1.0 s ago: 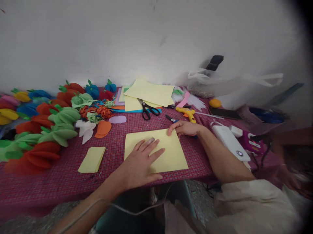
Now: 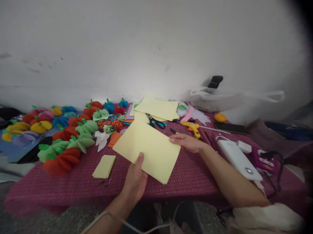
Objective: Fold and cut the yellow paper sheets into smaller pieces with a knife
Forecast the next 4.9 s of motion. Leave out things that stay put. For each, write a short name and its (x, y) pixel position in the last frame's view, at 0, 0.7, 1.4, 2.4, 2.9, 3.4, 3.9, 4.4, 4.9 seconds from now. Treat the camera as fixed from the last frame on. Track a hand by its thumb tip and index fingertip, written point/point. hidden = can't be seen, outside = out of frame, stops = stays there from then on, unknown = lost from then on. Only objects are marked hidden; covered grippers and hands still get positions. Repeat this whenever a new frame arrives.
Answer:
pale yellow paper sheets, stacked together: (147, 149) (162, 162) stops
left hand: (144, 154)/(144, 147) (152, 150)/(153, 136) (162, 161)/(162, 144) (164, 164)/(163, 147) (165, 164)/(164, 149) (164, 164)/(163, 149) (159, 164)/(156, 146) (141, 162)/(140, 147) (163, 159)/(163, 145)
right hand: (173, 141)/(165, 141) (175, 148)/(167, 146) (172, 146)/(167, 145) (173, 144)/(170, 144) (170, 147)/(168, 144) (166, 152)/(161, 148) (168, 152)/(166, 153) (169, 152)/(165, 154) (176, 154)/(172, 155)

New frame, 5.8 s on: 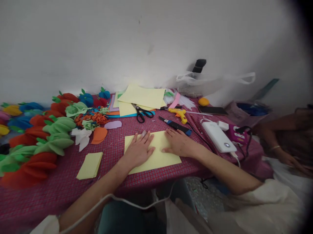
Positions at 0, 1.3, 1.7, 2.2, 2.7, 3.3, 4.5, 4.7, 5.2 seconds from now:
left hand: (154, 148)/(154, 136) (123, 187)/(127, 170) (119, 176)/(123, 161) (115, 174)/(118, 163) (125, 165)/(125, 156) (123, 180)/(128, 176) (118, 189)/(127, 181) (118, 189)/(126, 181) (129, 178)/(137, 171)

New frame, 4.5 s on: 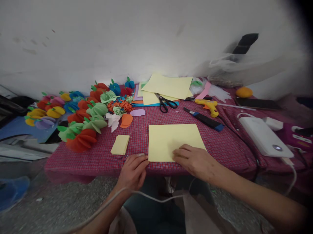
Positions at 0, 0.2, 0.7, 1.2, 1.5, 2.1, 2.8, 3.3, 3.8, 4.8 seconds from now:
left hand: (143, 167)/(151, 163) (143, 167)/(151, 163) (154, 160)/(162, 156) (167, 154)/(170, 154) (168, 153)/(171, 153) (168, 155)/(174, 149) (168, 157)/(176, 146) (167, 156)/(173, 151) (167, 157)/(177, 146) (167, 152)/(175, 149)
right hand: (178, 162)/(176, 162) (178, 161)/(176, 163) (179, 163)/(177, 162) (180, 190)/(173, 167) (184, 196)/(179, 164) (182, 161)/(168, 145) (159, 145)/(150, 134) (161, 146)/(154, 131) (176, 146)/(172, 127) (179, 154)/(172, 142)

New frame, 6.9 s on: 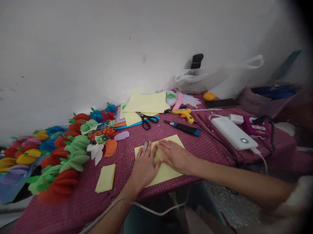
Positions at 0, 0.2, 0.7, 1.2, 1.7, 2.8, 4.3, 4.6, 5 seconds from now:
pale yellow paper sheets, stacked together: (159, 160) (160, 160) (164, 160) (162, 160) (163, 160) (163, 160) (169, 162) (158, 141) (154, 125)
left hand: (159, 160)/(157, 146) (160, 161)/(155, 145) (160, 160)/(147, 145) (172, 151)/(170, 139) (150, 160)/(142, 147) (158, 161)/(149, 145) (158, 154)/(156, 143) (138, 145)/(133, 135) (150, 148)/(154, 152)
right hand: (162, 159)/(158, 146) (158, 163)/(155, 146) (174, 152)/(173, 138) (175, 150)/(173, 138) (175, 150)/(173, 138) (177, 153)/(174, 141) (166, 150)/(166, 146) (163, 129)/(163, 132) (166, 120)/(166, 123)

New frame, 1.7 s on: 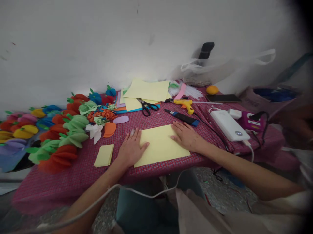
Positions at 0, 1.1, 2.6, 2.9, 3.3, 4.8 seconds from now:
pale yellow paper sheets, stacked together: (159, 144) (160, 144) (165, 146) (157, 125) (154, 111) (151, 111)
left hand: (147, 143)/(140, 132) (155, 144)/(147, 129) (155, 138)/(154, 127) (137, 127)/(133, 117) (149, 131)/(152, 136) (149, 133)/(149, 136)
right hand: (172, 137)/(171, 126) (173, 138)/(172, 129) (163, 135)/(164, 132) (163, 115)/(162, 119) (166, 107)/(166, 110) (164, 109)/(165, 113)

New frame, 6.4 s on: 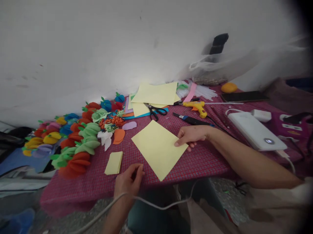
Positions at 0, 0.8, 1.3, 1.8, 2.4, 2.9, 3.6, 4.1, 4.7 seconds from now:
left hand: (144, 168)/(145, 167) (149, 189)/(158, 179) (149, 190)/(159, 181) (149, 191)/(159, 181) (148, 190)/(159, 182) (149, 191)/(159, 182) (152, 190)/(162, 177) (162, 179)/(161, 179) (161, 171)/(163, 169)
right hand: (175, 145)/(181, 149) (176, 168)/(170, 162) (164, 177)/(163, 178) (164, 178)/(165, 179) (164, 177)/(163, 180) (164, 182)/(157, 177) (164, 186)/(158, 180) (160, 168)/(152, 161) (157, 146)/(154, 134)

